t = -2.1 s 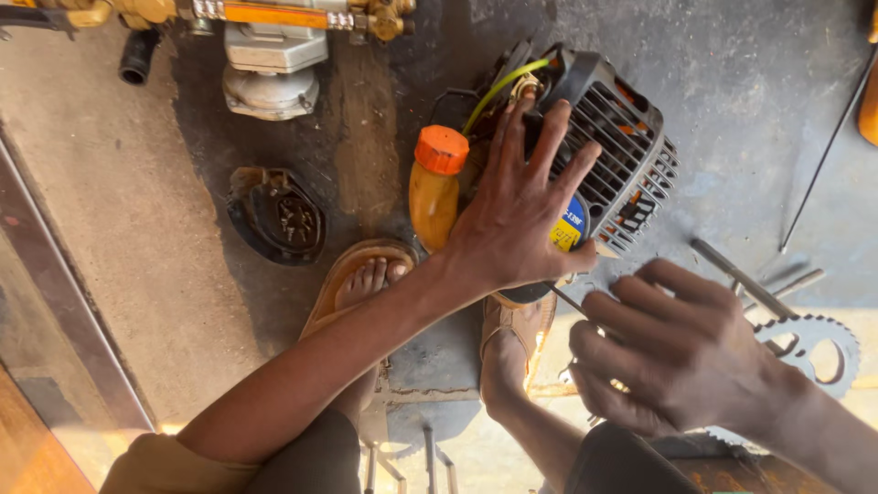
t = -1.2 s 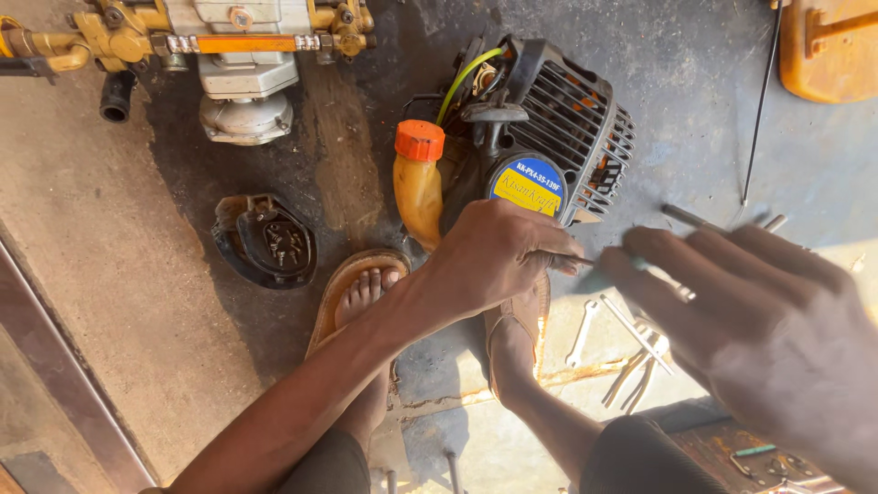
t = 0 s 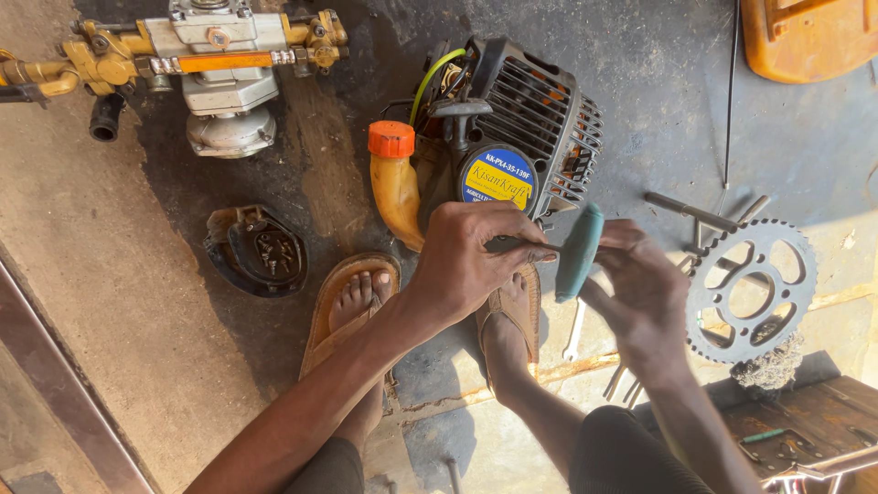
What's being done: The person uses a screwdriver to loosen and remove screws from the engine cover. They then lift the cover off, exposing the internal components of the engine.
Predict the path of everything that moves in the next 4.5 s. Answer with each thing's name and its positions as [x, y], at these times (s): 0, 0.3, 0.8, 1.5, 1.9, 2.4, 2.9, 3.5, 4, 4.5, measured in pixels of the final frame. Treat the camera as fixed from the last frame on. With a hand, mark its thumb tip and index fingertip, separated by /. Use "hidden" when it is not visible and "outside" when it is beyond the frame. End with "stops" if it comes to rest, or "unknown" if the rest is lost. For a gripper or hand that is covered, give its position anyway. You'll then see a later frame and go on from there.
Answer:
teal T-handle wrench: [576, 254] [574, 257] [564, 268] [628, 212] [717, 166] [759, 143] [717, 149] [754, 139] [735, 134] [775, 112]
left hand: [538, 254]/[541, 237] [552, 260]/[541, 244] [516, 254]/[540, 242] [580, 213]/[584, 188] [668, 171]/[680, 151] [686, 159]/[703, 133] [680, 146]/[701, 124] [663, 139]/[715, 115] [689, 134]/[706, 113] [716, 140]/[725, 117]
right hand: [572, 276]/[584, 240] [539, 266]/[559, 248] [555, 310]/[552, 247] [699, 174]/[649, 179] [727, 186]/[767, 107] [795, 142]/[818, 102] [829, 117]/[869, 64] [734, 150]/[756, 99] [830, 126]/[792, 119] [810, 157]/[870, 60]

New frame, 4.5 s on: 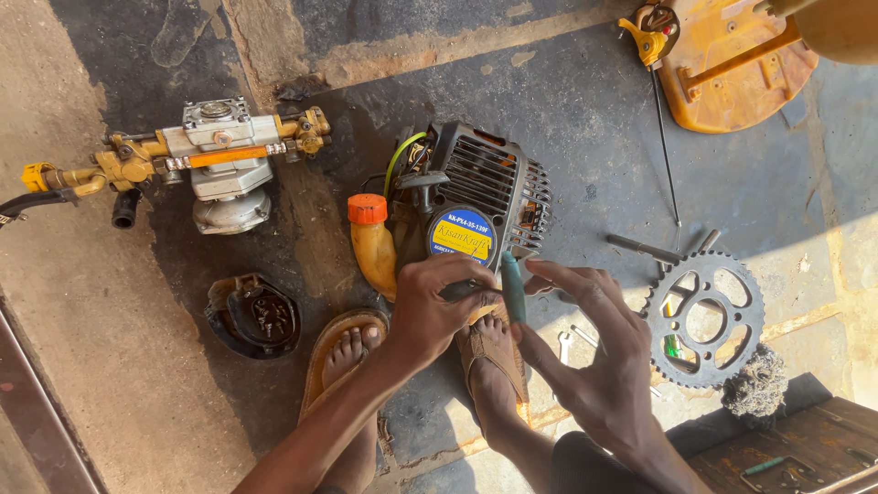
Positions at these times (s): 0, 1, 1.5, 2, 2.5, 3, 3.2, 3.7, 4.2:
teal T-handle wrench: [512, 290] [527, 308] [528, 316] [525, 314] [509, 303] [499, 309] [497, 314] [476, 304] [380, 281]
left hand: [498, 297]/[498, 282] [505, 305]/[514, 288] [495, 307]/[519, 300] [500, 316]/[509, 291] [478, 315]/[501, 296] [482, 320]/[507, 294] [473, 320]/[505, 296] [488, 310]/[484, 295] [430, 301]/[431, 282]
right hand: [517, 334]/[533, 273] [478, 319]/[490, 288] [483, 320]/[488, 288] [560, 358]/[565, 286] [560, 308]/[574, 283] [467, 310]/[482, 288] [470, 313]/[481, 291] [470, 315]/[481, 291] [471, 304]/[479, 290]

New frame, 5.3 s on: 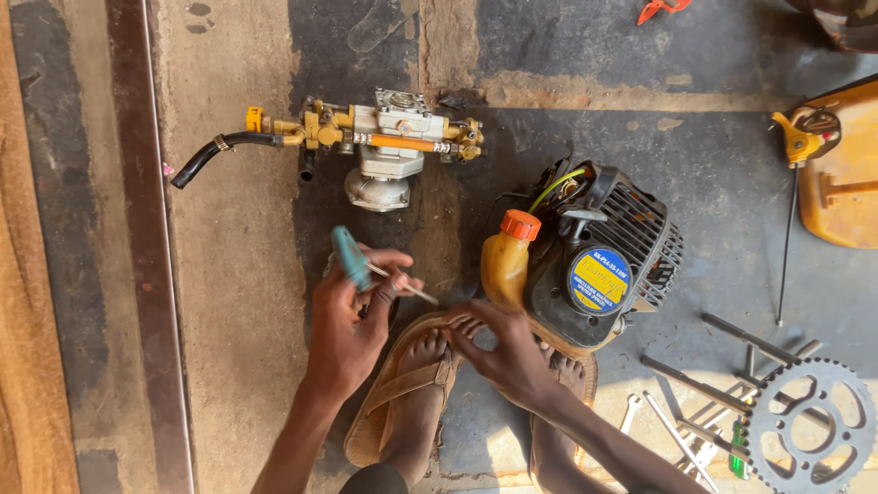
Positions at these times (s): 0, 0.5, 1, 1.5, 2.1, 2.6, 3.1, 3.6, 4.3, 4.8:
small engine with black cover and orange fuel tank: [587, 255] [587, 255] [593, 273] [592, 286] [582, 313] [572, 308] [622, 309] [610, 296] stops
teal T-handle wrench: [355, 261] [644, 377] [625, 400] [640, 414] [659, 450] stops
left hand: [404, 278]/[408, 264] [540, 380]/[539, 330] [655, 341]/[614, 251] [627, 359]/[642, 265] [534, 432]/[580, 340] [649, 339]/[631, 287] [711, 343]/[675, 275] [679, 336]/[659, 262] [677, 338]/[655, 263] [677, 342]/[657, 268]
right hand: [449, 338]/[442, 314] [591, 394]/[588, 376] [616, 423]/[612, 422] [624, 460]/[637, 442] outside outside outside outside outside outside/[737, 493]

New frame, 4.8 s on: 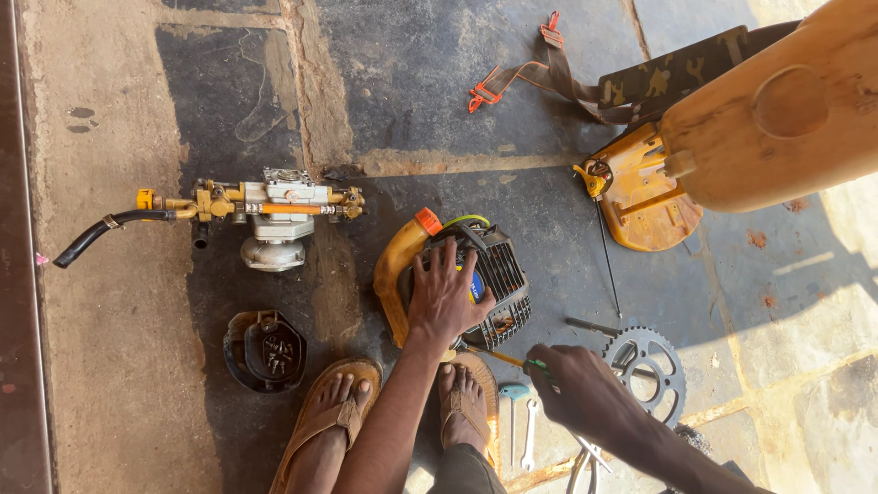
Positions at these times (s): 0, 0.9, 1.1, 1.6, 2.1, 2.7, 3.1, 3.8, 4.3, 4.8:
small engine with black cover and orange fuel tank: [456, 285] [456, 285] [457, 289] [459, 282] [462, 288] [459, 288] [461, 294] [467, 298] stops
green-handled screwdriver: [528, 365] [510, 352] [525, 364] [531, 352] [529, 362] [527, 357] [540, 364] [548, 369] [533, 378] [533, 379]
left hand: [487, 295]/[467, 251] [493, 298]/[473, 248] [492, 303]/[473, 256] [495, 297]/[478, 250] [503, 302]/[482, 249] [500, 303]/[479, 252] [501, 309]/[479, 256] [504, 312]/[483, 261] [501, 324]/[519, 299] [520, 382]/[542, 378]
right hand: [532, 368]/[523, 369] [532, 358]/[539, 344] [534, 386]/[507, 348] [546, 367]/[541, 361] [562, 377]/[536, 353] [562, 370]/[541, 347] [534, 368]/[556, 376] [544, 362]/[567, 372] [546, 386]/[543, 367] [557, 384]/[554, 376]

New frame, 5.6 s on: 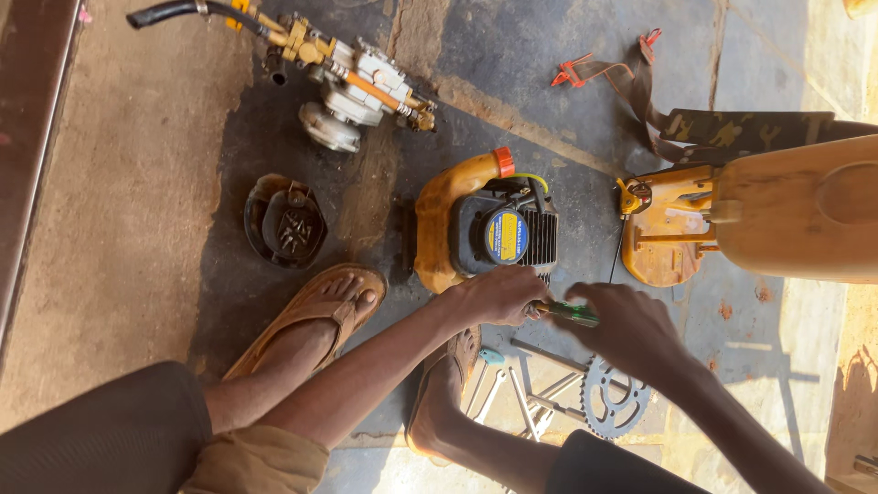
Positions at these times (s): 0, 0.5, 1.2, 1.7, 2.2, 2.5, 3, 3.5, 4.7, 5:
green-handled screwdriver: [560, 310] [566, 324] [562, 327] [564, 325] [574, 325] [572, 335] [568, 326] [571, 340] [570, 323] [572, 325]
left hand: [526, 316]/[541, 315] [529, 321]/[545, 324] [528, 331]/[543, 329] [536, 332]/[545, 332] [540, 330]/[540, 324] [529, 332]/[549, 337] [534, 325]/[536, 326] [534, 331]/[540, 334] [528, 318]/[539, 326] [539, 329]/[543, 323]
right hand: [558, 326]/[574, 310] [603, 362]/[570, 325] [603, 366]/[568, 341] [618, 376]/[586, 327] [608, 343]/[613, 331] [612, 386]/[582, 351] [595, 364]/[577, 332] [585, 338]/[594, 360] [567, 362]/[580, 315] [596, 344]/[603, 328]

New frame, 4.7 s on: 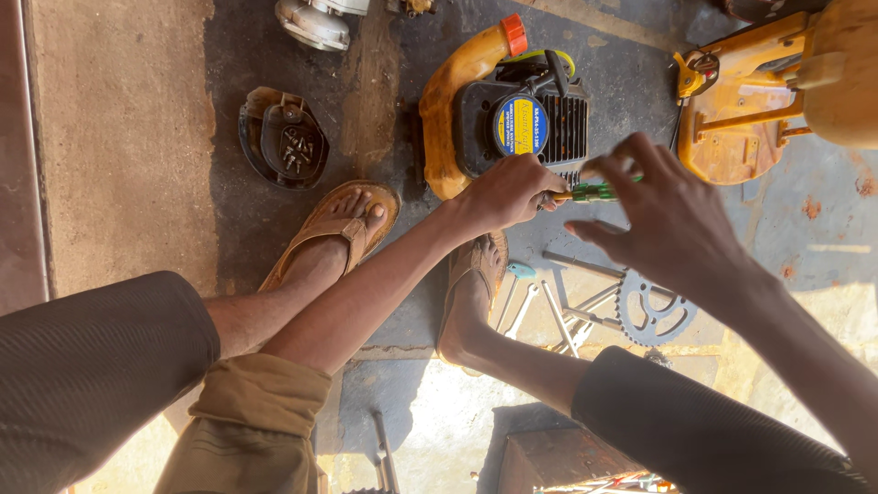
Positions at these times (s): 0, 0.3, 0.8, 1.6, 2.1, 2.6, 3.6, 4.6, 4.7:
green-handled screwdriver: [582, 193] [584, 196] [586, 198] [589, 206] [591, 205] [596, 215] [596, 213] [598, 203] [598, 199]
left hand: [540, 199]/[552, 206] [551, 209]/[556, 201] [552, 216]/[549, 198] [514, 242]/[508, 227] [521, 239]/[504, 204] [515, 235]/[502, 204] [513, 228]/[506, 203] stops
right hand: [571, 228]/[586, 175] [607, 209]/[615, 190] [625, 207]/[643, 216] [597, 214]/[610, 180] [606, 207]/[610, 206] [610, 218]/[624, 228] [593, 206]/[609, 228] [597, 204]/[611, 200] [592, 211]/[605, 189]

